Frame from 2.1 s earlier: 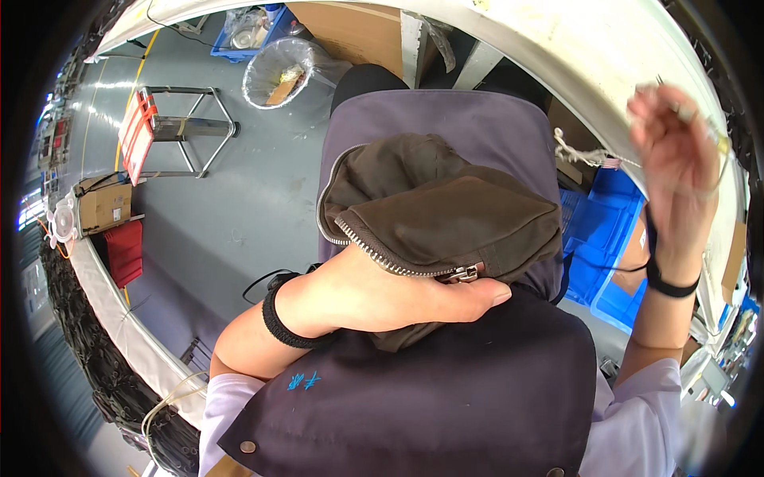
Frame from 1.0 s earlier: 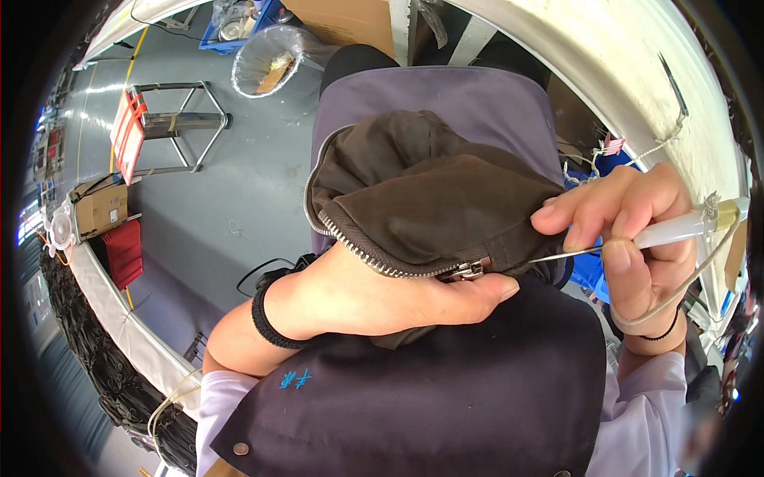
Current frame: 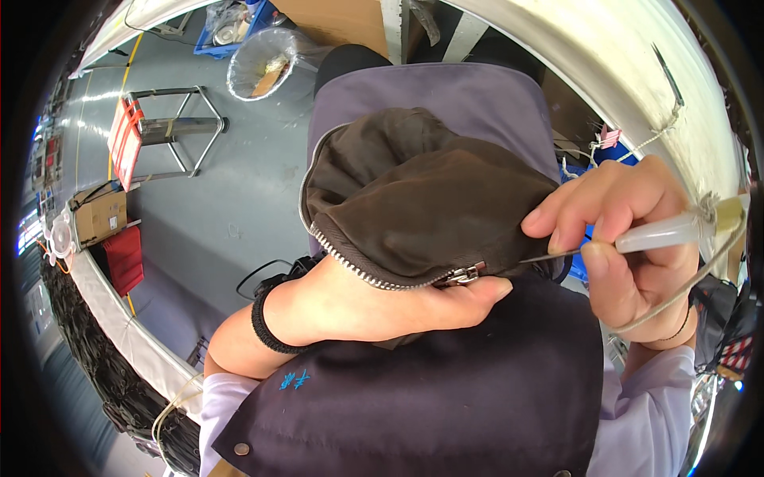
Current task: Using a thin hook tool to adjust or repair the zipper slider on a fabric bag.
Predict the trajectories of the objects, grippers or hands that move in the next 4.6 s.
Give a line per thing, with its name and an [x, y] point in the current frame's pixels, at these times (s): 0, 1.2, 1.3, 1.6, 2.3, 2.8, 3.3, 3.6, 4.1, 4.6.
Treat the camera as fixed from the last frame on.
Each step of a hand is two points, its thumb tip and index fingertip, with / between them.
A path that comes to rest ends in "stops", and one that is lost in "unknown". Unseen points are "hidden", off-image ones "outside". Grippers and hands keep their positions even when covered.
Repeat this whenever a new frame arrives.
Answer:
dark brown zippered fabric bag: [430, 205] [400, 174] [402, 187] [412, 134] [452, 169] [452, 96] [463, 108] [473, 104] [498, 89] [468, 158]
thin needle tool with white handle and cord: [654, 235] [643, 51] stops
left hand: [483, 292]/[486, 259] [458, 251]/[491, 145] [344, 115]/[477, 103] [413, 314]/[474, 172] [415, 50]/[453, 118] [445, 233]/[405, 145] [438, 149]/[465, 170] [398, 117]/[439, 101] [487, 182]/[498, 128] [470, 71]/[434, 132]
right hand: [577, 258]/[606, 230] [625, 110]/[606, 32] [459, 301]/[454, 119] [494, 144]/[470, 96] [590, 97]/[533, 76] [602, 76]/[544, 46] [596, 98]/[552, 65] [617, 105]/[568, 69] [577, 126]/[580, 91] [611, 67]/[596, 68]

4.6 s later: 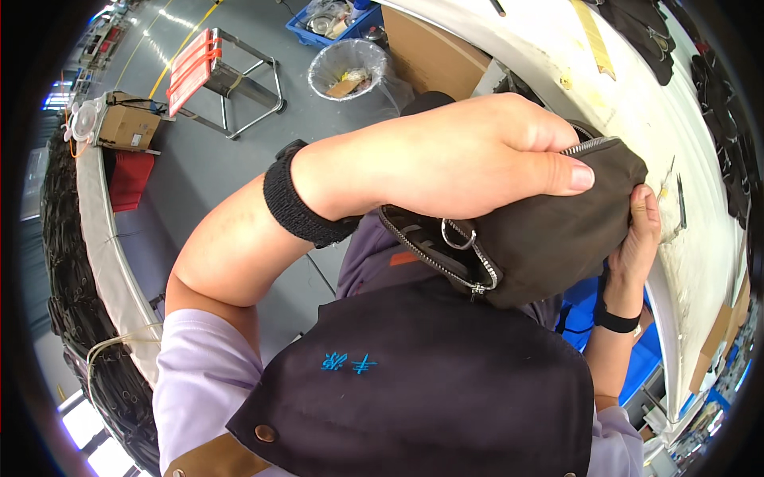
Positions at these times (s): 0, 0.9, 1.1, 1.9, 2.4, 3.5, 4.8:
dark brown zippered fabric bag: [531, 221] [496, 238] [494, 233] [493, 197] [469, 175] [477, 197] [484, 202]
left hand: [588, 174]/[546, 194] [550, 187]/[542, 199] [535, 172]/[530, 188] [487, 184]/[532, 214] [502, 242]/[517, 232] [511, 250]/[511, 231] [490, 257]/[485, 203]
right hand: [639, 187]/[629, 185] [580, 183]/[570, 184] [586, 185]/[576, 187] [558, 290]/[557, 276] [538, 280]/[541, 267] [531, 228]/[547, 230] [566, 260]/[575, 249]

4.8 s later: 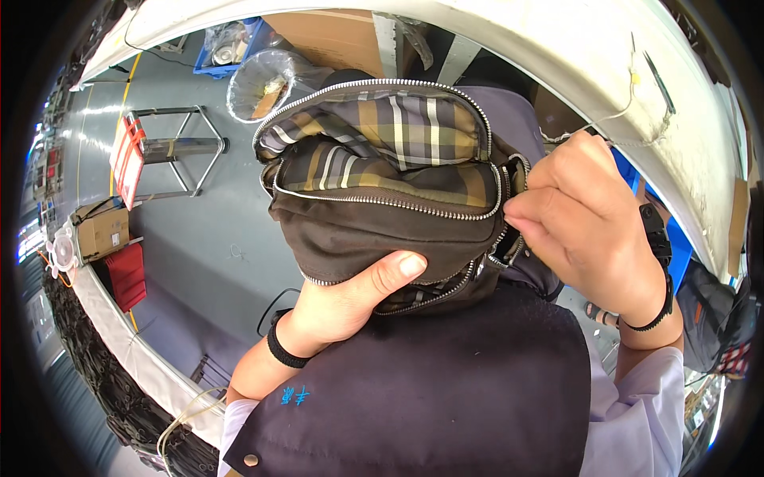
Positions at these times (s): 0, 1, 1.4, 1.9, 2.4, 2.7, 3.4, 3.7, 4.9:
dark brown zippered fabric bag: [392, 193] [360, 199] [371, 101] [271, 100] [309, 134] [335, 146] [361, 148] [380, 153] [361, 141]
left hand: [416, 261]/[401, 187] [399, 243]/[428, 204] [265, 126]/[308, 74] [311, 201]/[332, 97] [386, 278]/[402, 170] [387, 281]/[412, 188] [394, 284]/[411, 188] [437, 296]/[453, 214] [319, 142]/[297, 116]
right hand: [528, 219]/[530, 208] [462, 261]/[462, 213] [492, 237]/[484, 222] [419, 244]/[464, 89] [447, 123]/[401, 61] [472, 142]/[424, 134] [598, 119]/[599, 89] [493, 207]/[498, 112] [477, 125]/[443, 88]

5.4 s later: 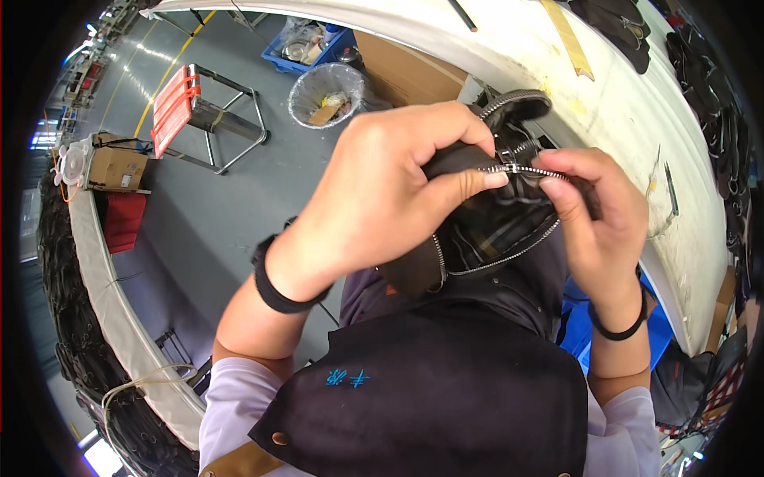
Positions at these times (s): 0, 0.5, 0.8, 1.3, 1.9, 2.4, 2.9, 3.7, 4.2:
dark brown zippered fabric bag: [489, 200] [482, 226] [483, 227] [490, 231] [496, 216] [475, 234] [482, 225] [489, 197] [510, 237]
left hand: [483, 180]/[476, 154] [518, 166]/[498, 195] [524, 166]/[501, 198] [508, 177]/[499, 185] [431, 187]/[426, 131] [441, 163]/[450, 179] [451, 173]/[457, 179] [389, 122]/[398, 115] [503, 183]/[502, 166]
right hand: [545, 182]/[547, 156] [578, 170]/[560, 168] [583, 171]/[562, 165] [581, 165]/[563, 165] [605, 156]/[589, 146] [620, 163]/[605, 156] [630, 216]/[605, 165] [556, 231]/[565, 239] [514, 189]/[545, 154]

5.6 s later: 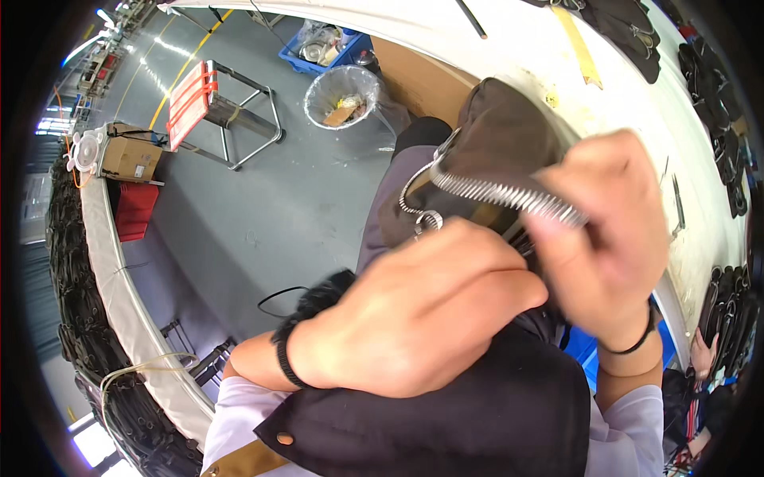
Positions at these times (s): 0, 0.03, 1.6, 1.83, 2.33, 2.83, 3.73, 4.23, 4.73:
dark brown zippered fabric bag: [477, 173] [474, 179] [449, 302] [453, 301] [460, 247] [482, 207] [485, 206] [487, 176] [453, 208]
left hand: [468, 271]/[499, 256] [485, 296]/[521, 286] [486, 312]/[524, 250] [504, 308]/[534, 244] [446, 278]/[459, 211] [530, 225]/[546, 177] [515, 244]/[555, 211] [494, 246]/[525, 218] [488, 271]/[518, 255]
right hand: [542, 219]/[543, 175] [517, 243]/[521, 195] [533, 276]/[533, 245] [528, 273]/[545, 262] [644, 235]/[633, 222] [585, 267]/[588, 257] [574, 201]/[577, 225] [498, 304]/[512, 270] [571, 252]/[576, 231]

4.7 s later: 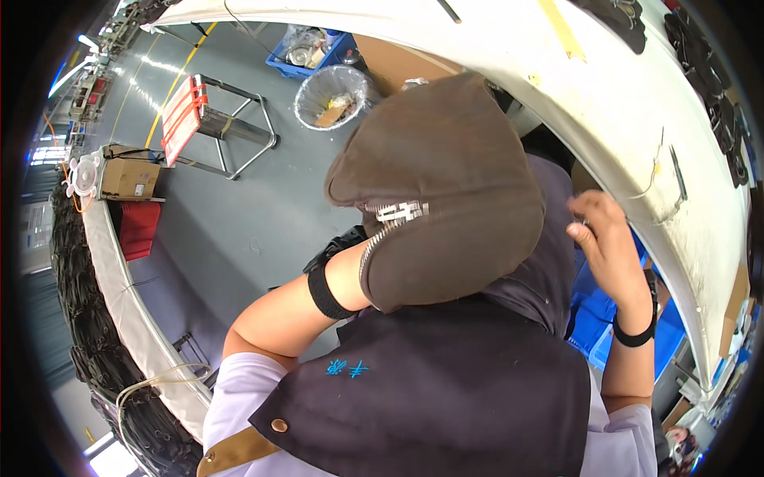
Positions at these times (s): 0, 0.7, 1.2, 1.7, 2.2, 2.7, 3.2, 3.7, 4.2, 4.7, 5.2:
dark brown zippered fabric bag: [439, 191] [437, 235] [449, 233] [458, 149] [508, 127] [462, 205] [413, 224] [468, 212] [468, 228] [480, 234] [494, 229]
left hand: [480, 251]/[511, 233] [442, 332]/[461, 327] [447, 330]/[484, 310] [425, 279]/[447, 257] [340, 153]/[355, 126] [353, 182]/[367, 162] [435, 165]/[420, 150] [494, 256]/[503, 208] [496, 282]/[515, 243] [423, 287]/[418, 260] [492, 322]/[502, 285]
right hand: [570, 229]/[573, 207] [522, 241]/[516, 258] [549, 193]/[559, 181] [565, 141]/[555, 89] [582, 176]/[590, 102] [600, 243]/[562, 244] [407, 298]/[375, 292] [524, 259]/[529, 177] [515, 303]/[530, 205] [571, 235]/[581, 194] [668, 162]/[663, 146]

